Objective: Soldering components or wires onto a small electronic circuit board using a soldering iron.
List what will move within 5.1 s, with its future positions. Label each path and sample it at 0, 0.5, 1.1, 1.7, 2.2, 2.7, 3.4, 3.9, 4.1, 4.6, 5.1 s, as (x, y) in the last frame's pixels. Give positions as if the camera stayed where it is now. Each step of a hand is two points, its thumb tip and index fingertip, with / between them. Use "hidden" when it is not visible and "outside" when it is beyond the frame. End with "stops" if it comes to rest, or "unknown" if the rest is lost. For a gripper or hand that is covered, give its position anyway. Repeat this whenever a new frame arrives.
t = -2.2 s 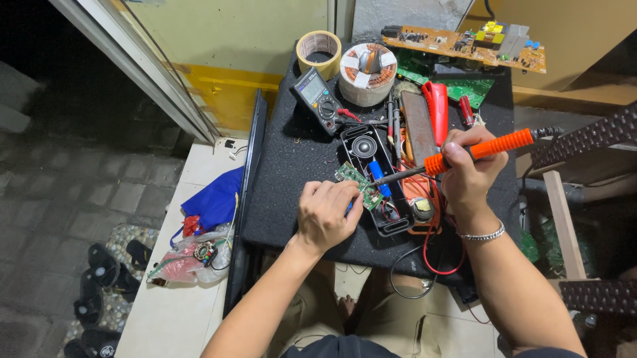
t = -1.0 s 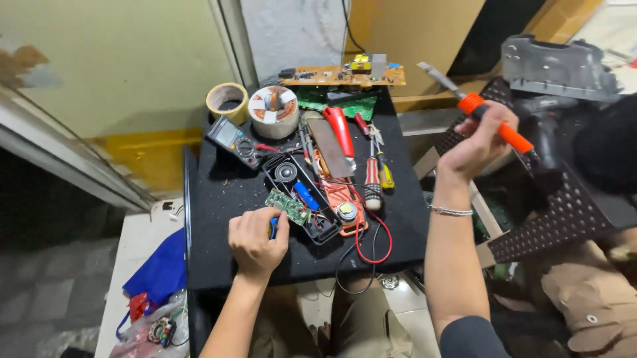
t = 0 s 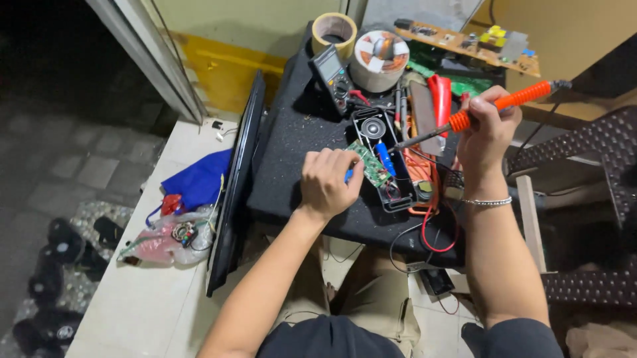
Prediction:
orange soldering iron: (476, 114) (464, 119) (461, 122) (460, 125) (459, 126) (462, 126) (461, 126) (461, 126) (461, 128) (486, 122) outside
right hand: (475, 102)/(476, 112) (460, 107)/(461, 115) (452, 111)/(454, 119) (451, 114)/(453, 122) (449, 117)/(451, 124) (453, 116)/(454, 122) (450, 118)/(452, 125) (450, 118)/(451, 124) (449, 119)/(451, 126) (483, 108)/(485, 120) outside

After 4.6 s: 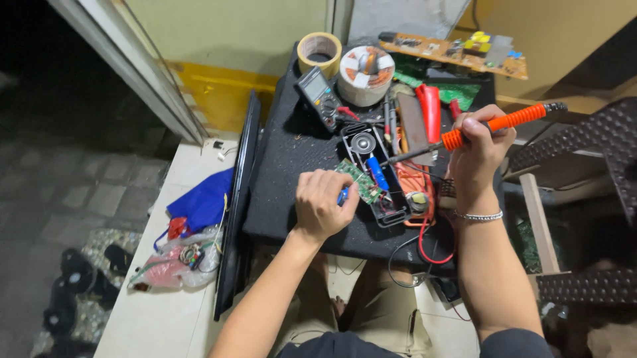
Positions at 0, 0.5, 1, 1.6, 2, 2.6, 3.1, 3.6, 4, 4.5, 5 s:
orange soldering iron: (472, 132) outside (558, 178) (454, 233) (486, 214) (493, 213) (491, 212) (486, 215) (480, 216) (522, 173) (434, 156)
small green circuit board: (359, 182) (359, 182) (359, 182) (359, 182) (359, 182) (362, 187) (376, 211) (361, 200) stops
blue spool of solder wire: (342, 196) (339, 197) (339, 208) (416, 266) (364, 228) (329, 205) (365, 261) (395, 287) (335, 266) (309, 199) (308, 196)
left hand: (354, 181)/(351, 186) (352, 182)/(346, 188) (339, 190)/(343, 192) (427, 248)/(429, 243) (367, 214)/(367, 215) (341, 189)/(336, 183) (374, 237)/(371, 243) (406, 265)/(405, 265) (341, 247)/(337, 239) (313, 184)/(307, 173) (312, 186)/(312, 187)
right hand: (467, 119)/(471, 130) outside (559, 181)/(570, 165) (440, 234)/(453, 227) (468, 214)/(482, 206) (485, 221)/(493, 204) (482, 221)/(490, 204) (481, 224)/(485, 205) (483, 223)/(481, 207) (533, 177)/(526, 173) (436, 147)/(435, 151)

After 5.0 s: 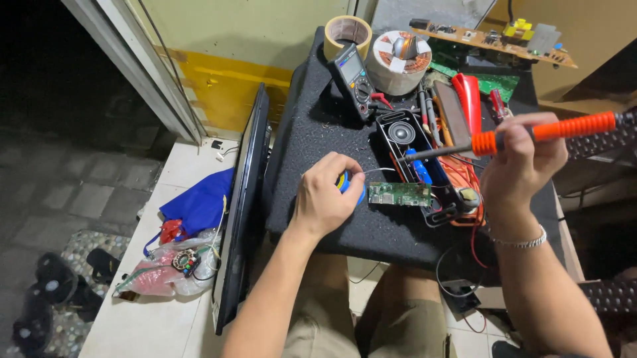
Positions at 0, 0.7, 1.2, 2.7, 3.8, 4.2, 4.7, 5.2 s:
orange soldering iron: (510, 139) (540, 139) (573, 135) (573, 198) (568, 200) (576, 199) (602, 175) (584, 198)
small green circuit board: (399, 195) (396, 191) (427, 205) (447, 209) stops
blue spool of solder wire: (351, 187) (357, 185) (397, 230) (432, 201) (430, 201) (426, 197) (426, 198) (430, 201)
left hand: (357, 175)/(356, 177) (380, 194)/(374, 172) (423, 219)/(415, 218) (452, 187)/(444, 189) (449, 190)/(440, 195) (451, 187)/(441, 191) (452, 190)/(441, 193) (453, 192)/(445, 195)
right hand: (513, 128)/(510, 134) (557, 133)/(546, 139) (588, 119)/(572, 125) (591, 187)/(577, 193) (580, 190)/(573, 193) (593, 189)/(583, 196) (604, 168)/(602, 168) (583, 190)/(583, 192)

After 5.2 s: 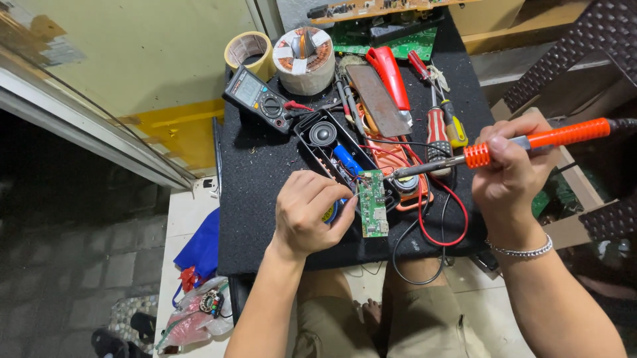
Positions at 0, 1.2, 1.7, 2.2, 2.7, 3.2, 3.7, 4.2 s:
right hand: (496, 143)/(500, 143) (489, 149)/(497, 149) (490, 143)/(493, 144) (486, 143)/(490, 142) (481, 145)/(487, 145) (475, 147)/(482, 147) stops

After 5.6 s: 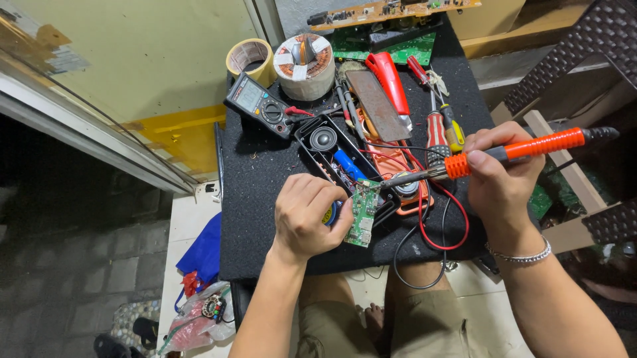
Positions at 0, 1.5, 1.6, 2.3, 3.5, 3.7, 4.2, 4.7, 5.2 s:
orange soldering iron: (494, 156) (493, 158) (494, 158) (522, 139) (460, 106) (458, 116) (462, 124) (463, 136) (479, 126)
small green circuit board: (361, 214) (361, 213) (361, 214) (362, 224) (354, 234) (350, 224) (329, 234) (329, 234) (350, 216)
blue spool of solder wire: (330, 213) (329, 210) (328, 210) (307, 207) (321, 253) (316, 243) (295, 280) (319, 251) (336, 231)
left hand: (348, 195)/(342, 201) (346, 193)/(338, 199) (345, 193)/(338, 199) (308, 190)/(309, 197) (338, 250)/(325, 220) (333, 241)/(324, 206) (320, 280)/(301, 249) (324, 235)/(317, 238) (335, 230)/(331, 226)
right hand: (471, 154)/(478, 153) (471, 155)/(478, 152) (472, 155)/(478, 152) (523, 127)/(523, 137) (461, 92)/(456, 93) (460, 100)/(454, 102) (466, 110)/(461, 118) (466, 126)/(461, 131) (487, 113)/(477, 119)

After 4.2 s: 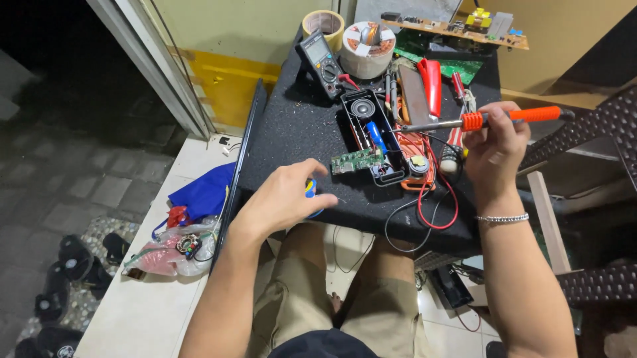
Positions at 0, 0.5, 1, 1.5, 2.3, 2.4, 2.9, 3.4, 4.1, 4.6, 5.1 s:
orange soldering iron: (486, 120) (484, 127) (498, 123) (500, 122) (506, 122) (507, 122) (502, 127) (486, 131) (482, 131) stops
small green circuit board: (357, 161) (357, 161) (376, 158) (403, 162) (392, 166) (392, 166) (388, 174) stops
blue spool of solder wire: (312, 196) (340, 178) (356, 172) (366, 182) (382, 199) (379, 199) (367, 170) stops
left hand: (333, 200)/(324, 177) (349, 167)/(342, 168) (356, 171)/(354, 168) (376, 169)/(386, 160) (385, 186)/(373, 184) (383, 186)/(372, 183) (377, 158)/(368, 160) (384, 161)/(376, 164) stops
right hand: (493, 109)/(486, 117) (489, 119)/(483, 124) (508, 113)/(499, 119) (511, 111)/(503, 117) (515, 109)/(508, 118) (516, 110)/(507, 117) (510, 112)/(506, 125) (489, 114)/(486, 126) (482, 115)/(481, 125) (481, 116)/(480, 128) (479, 114)/(475, 122)

